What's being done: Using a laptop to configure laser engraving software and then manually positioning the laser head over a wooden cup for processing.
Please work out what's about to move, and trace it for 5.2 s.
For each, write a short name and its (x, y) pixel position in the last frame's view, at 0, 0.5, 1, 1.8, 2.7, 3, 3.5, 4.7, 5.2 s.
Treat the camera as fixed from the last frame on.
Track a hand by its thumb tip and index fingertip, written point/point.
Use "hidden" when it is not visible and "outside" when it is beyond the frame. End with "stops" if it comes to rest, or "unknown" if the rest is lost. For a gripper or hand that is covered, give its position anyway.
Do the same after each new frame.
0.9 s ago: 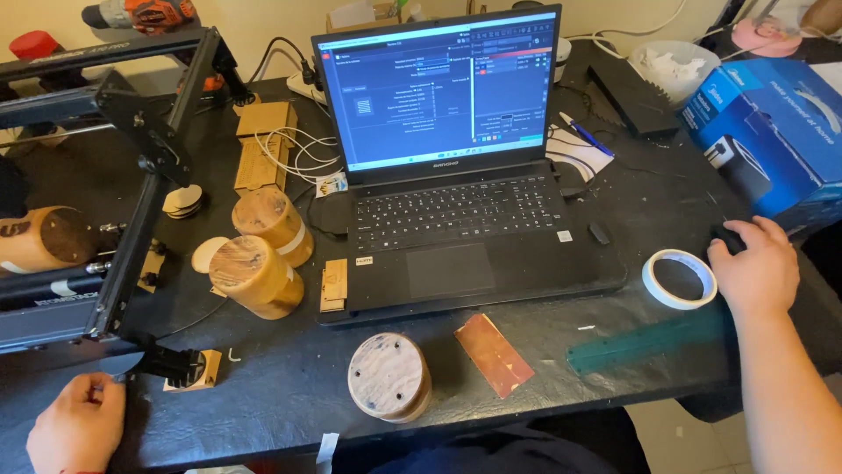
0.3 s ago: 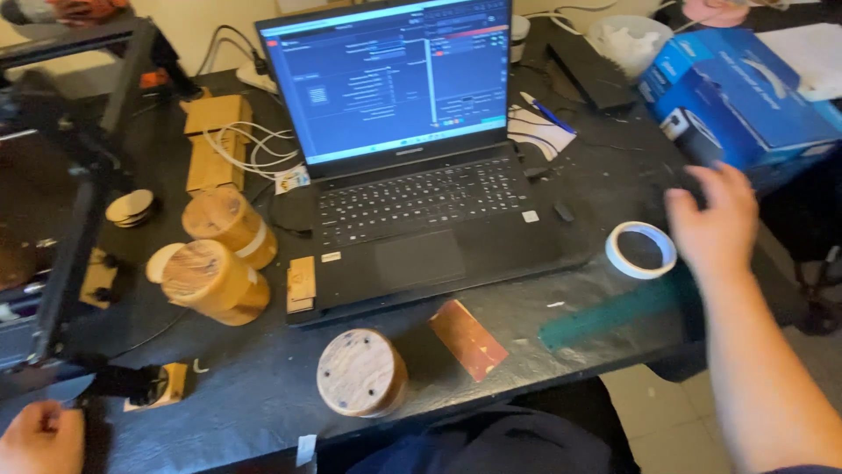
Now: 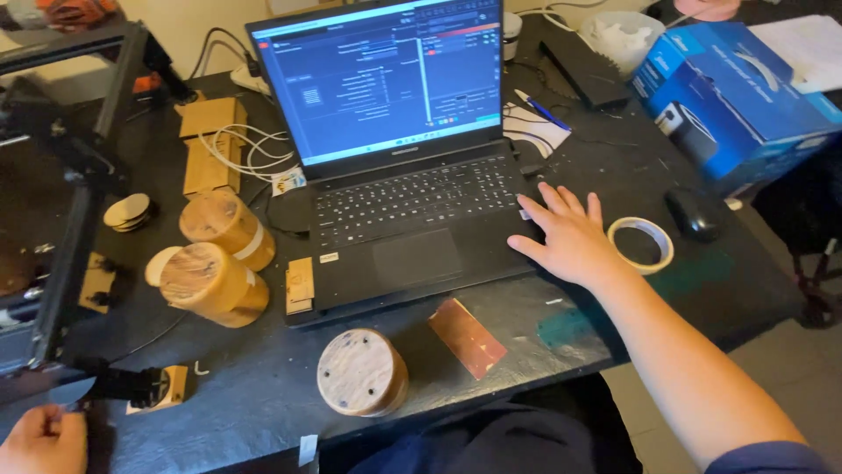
left hand: (68, 415)/(66, 413) (69, 414)/(73, 418) (70, 412)/(79, 419) (69, 413)/(80, 419) (69, 412)/(79, 420) (70, 412)/(78, 416) (77, 407)/(80, 415) (60, 419)/(70, 436) (76, 413)/(78, 421)
right hand: (511, 235)/(521, 197) (508, 236)/(522, 195) (507, 236)/(522, 195) (507, 235)/(522, 194) (507, 235)/(525, 190) (505, 234)/(523, 190) (648, 182)/(670, 159) (671, 212)/(689, 189) unknown

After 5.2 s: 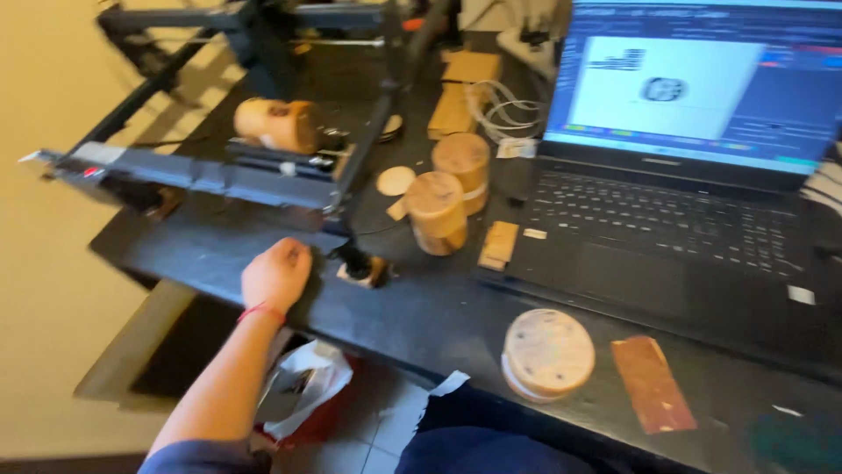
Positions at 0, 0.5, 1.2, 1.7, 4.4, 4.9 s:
left hand: (305, 249)/(301, 256) (297, 255)/(297, 262) (288, 252)/(283, 259) (286, 252)/(282, 260) (314, 256)/(307, 258) (318, 254)/(310, 257)

